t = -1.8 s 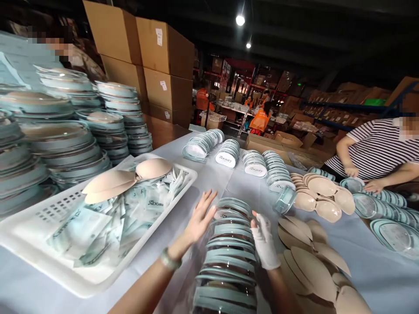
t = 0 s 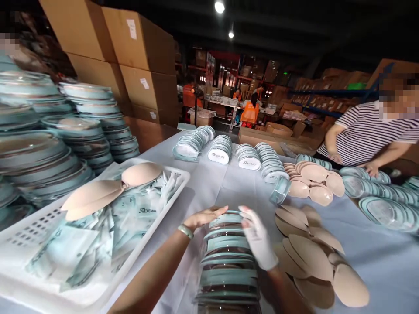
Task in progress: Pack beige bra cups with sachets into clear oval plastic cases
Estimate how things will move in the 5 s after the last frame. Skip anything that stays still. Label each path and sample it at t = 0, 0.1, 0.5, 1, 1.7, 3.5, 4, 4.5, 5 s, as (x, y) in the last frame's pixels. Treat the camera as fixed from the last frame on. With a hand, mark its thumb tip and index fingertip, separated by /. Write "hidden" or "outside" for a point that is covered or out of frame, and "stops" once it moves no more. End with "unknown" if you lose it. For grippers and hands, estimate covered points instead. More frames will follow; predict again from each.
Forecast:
stack of filled clear oval cases: (228, 275) (227, 272) (223, 275) (224, 284) outside outside outside outside outside
small bunch of clear oval cases: (228, 220) (227, 217) (227, 219) (229, 221) (232, 227) (245, 238) stops
left hand: (227, 209)/(228, 210) (228, 212)/(230, 211) (225, 233)/(231, 220) (229, 234)/(230, 222) (231, 241)/(229, 229) outside/(212, 304) outside outside outside
right hand: (236, 225)/(230, 218) (250, 230)/(243, 227) (250, 243)/(248, 237) (247, 257)/(238, 247) (208, 286)/(205, 287) outside outside outside outside

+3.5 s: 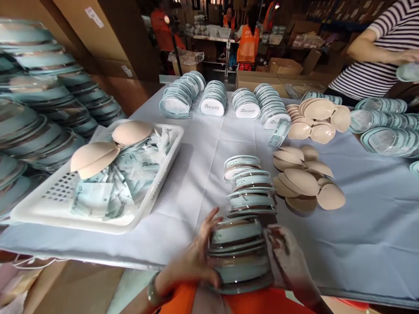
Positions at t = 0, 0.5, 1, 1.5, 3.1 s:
stack of filled clear oval cases: (239, 251) (235, 254) (238, 249) (236, 243) outside
left hand: (220, 285)/(222, 218) (221, 276)/(212, 242) (225, 271)/(227, 238) (215, 267)/(221, 232) outside/(68, 282)
right hand: (250, 250)/(251, 245) (265, 259)/(265, 252) (239, 289)/(232, 278) (257, 300)/(257, 246) unknown

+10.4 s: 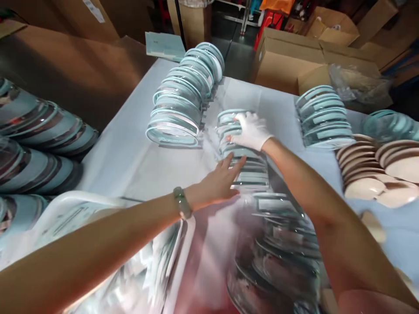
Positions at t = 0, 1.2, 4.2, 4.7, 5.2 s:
small bunch of clear oval cases: (275, 275) outside hidden hidden hidden
row of clear oval cases with logo: (241, 150) (236, 210) stops
left hand: (237, 192)/(244, 156) outside unknown
right hand: (227, 138)/(235, 119) outside unknown

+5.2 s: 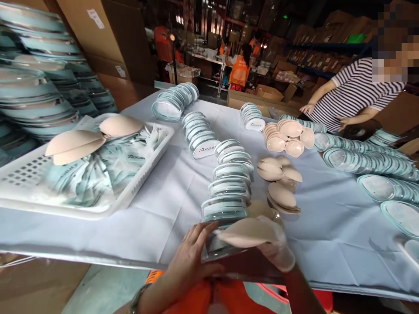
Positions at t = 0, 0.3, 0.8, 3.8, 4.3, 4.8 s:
pair of beige bra cups: (247, 233) (225, 245) (215, 249) hidden hidden (221, 241)
pair of beige bra cups: hidden hidden hidden hidden (240, 222) (268, 186)
left hand: (218, 265)/(218, 227) (207, 260)/(209, 228) (206, 262)/(205, 231) (75, 172)/(86, 178) (226, 197)/(225, 198) (210, 197)/(208, 180)
right hand: (254, 232)/(253, 230) (244, 241)/(241, 245) (247, 252)/(241, 254) unknown

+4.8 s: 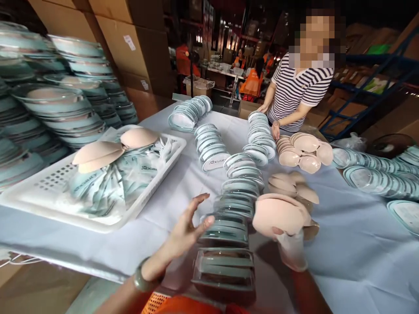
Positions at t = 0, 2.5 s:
pair of beige bra cups: (280, 215) (230, 265)
single clear oval case: (224, 230) (230, 263)
left hand: (217, 216)/(215, 196) (234, 196)/(221, 182)

